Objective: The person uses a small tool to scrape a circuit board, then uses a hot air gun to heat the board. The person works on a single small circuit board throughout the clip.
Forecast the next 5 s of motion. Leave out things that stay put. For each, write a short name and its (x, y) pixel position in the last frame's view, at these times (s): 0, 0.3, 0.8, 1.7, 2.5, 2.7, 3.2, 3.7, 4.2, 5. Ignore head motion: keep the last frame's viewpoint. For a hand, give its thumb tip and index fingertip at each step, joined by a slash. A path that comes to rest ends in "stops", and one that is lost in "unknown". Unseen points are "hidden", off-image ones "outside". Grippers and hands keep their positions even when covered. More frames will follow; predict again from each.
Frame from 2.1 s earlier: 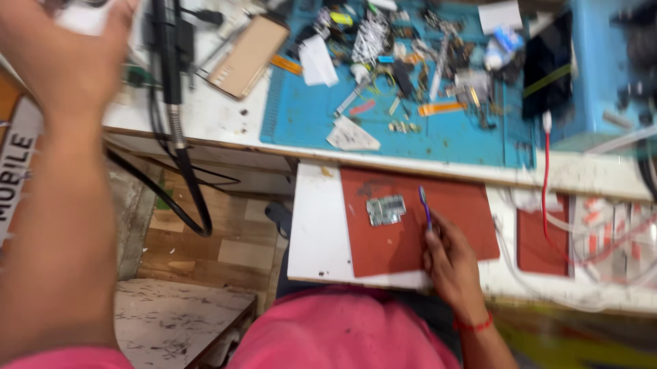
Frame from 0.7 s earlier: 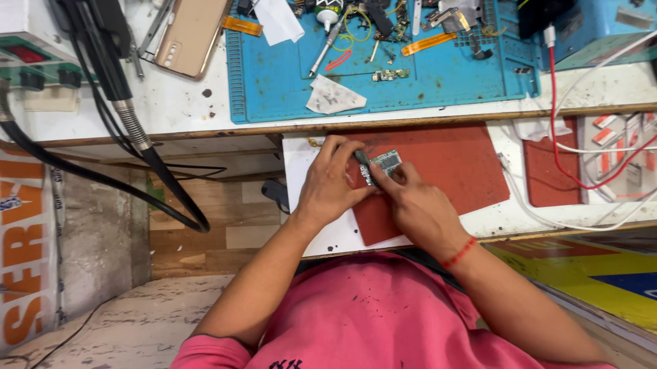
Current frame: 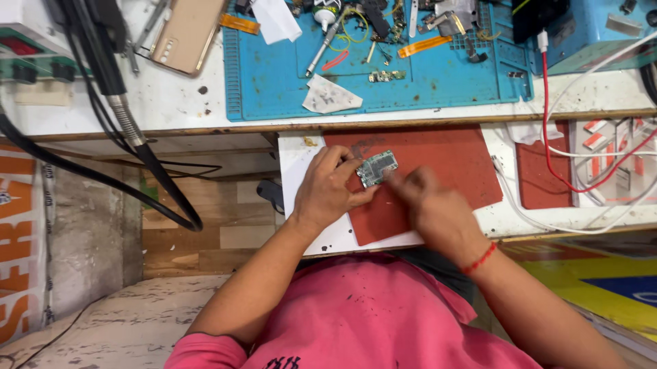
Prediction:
purple toothbrush: (388, 177) (395, 161) (401, 152) (387, 185) (389, 170) (399, 159) (372, 178) (385, 183) (398, 156) (391, 161)
right hand: (413, 199)/(388, 171) (412, 192)/(391, 167) (415, 188)/(395, 158) (418, 206)/(393, 177) (418, 209)/(392, 181) (417, 202)/(393, 173) (408, 200)/(382, 168) (418, 204)/(396, 174) (417, 198)/(394, 166) (418, 207)/(397, 172)

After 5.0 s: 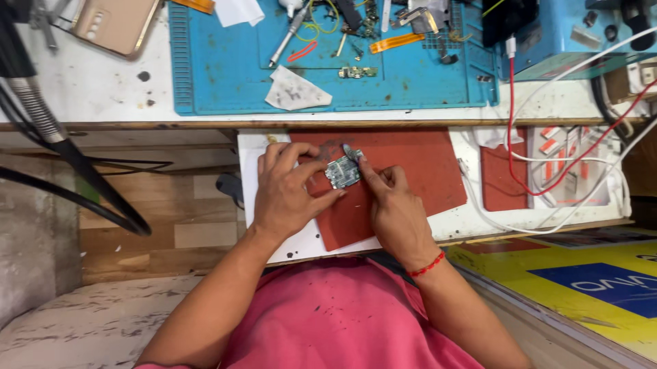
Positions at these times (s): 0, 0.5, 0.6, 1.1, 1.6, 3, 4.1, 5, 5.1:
purple toothbrush: (356, 158) (367, 161) (345, 177) (344, 174) (348, 168) (351, 157) (344, 170) (345, 180) (360, 163)
left hand: (338, 195)/(324, 168) (338, 191)/(325, 161) (337, 190)/(326, 160) (335, 186)/(320, 154) (339, 190)/(326, 157) (337, 191)/(317, 167) (339, 190)/(327, 164) stops
right hand: (384, 205)/(363, 169) (387, 204)/(363, 166) (384, 201)/(356, 169) (372, 200)/(343, 174) (370, 195)/(349, 170) (385, 194)/(355, 167) (381, 199)/(357, 164) (384, 203)/(356, 171) (384, 201)/(360, 169)

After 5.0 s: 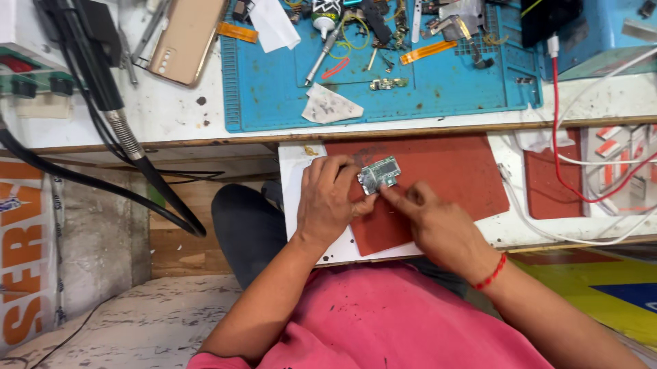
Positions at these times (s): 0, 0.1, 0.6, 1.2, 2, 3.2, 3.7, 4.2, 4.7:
purple toothbrush: (379, 186) (394, 168) (388, 187) (387, 182) (400, 168) (386, 185) (396, 171) (375, 169) (405, 163)
right hand: (419, 208)/(390, 176) (419, 207)/(393, 174) (421, 225)/(391, 189) (423, 208)/(397, 176) (423, 201)/(400, 172) (413, 215)/(388, 184) (423, 203)/(398, 171) (410, 207)/(381, 176) (423, 203)/(400, 173)

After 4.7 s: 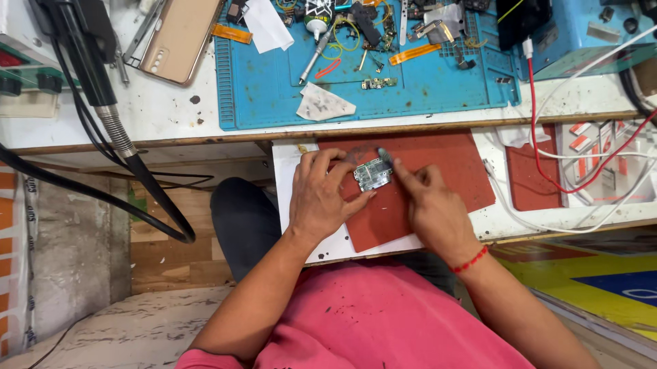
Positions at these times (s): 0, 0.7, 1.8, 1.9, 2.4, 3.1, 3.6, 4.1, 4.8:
purple toothbrush: (391, 162) (383, 173) (469, 146) (473, 154) (480, 180) stops
black hot air gun with hose: (86, 56) (86, 56) (17, 12) outside (338, 212) (295, 193) (297, 192) (298, 189) (302, 193)
left hand: (368, 196)/(353, 169) (364, 197)/(352, 172) (105, 70)/(87, 63) (85, 56)/(63, 47) (319, 221)/(307, 198) (339, 178)/(339, 177) (334, 171)/(332, 163) (343, 175)/(337, 162) (345, 175)/(337, 162)
right hand: (410, 201)/(387, 172) (403, 205)/(379, 175) (448, 160)/(449, 147) (448, 165)/(455, 148) (380, 213)/(376, 180) (382, 180)/(391, 142) (394, 175)/(384, 145) stops

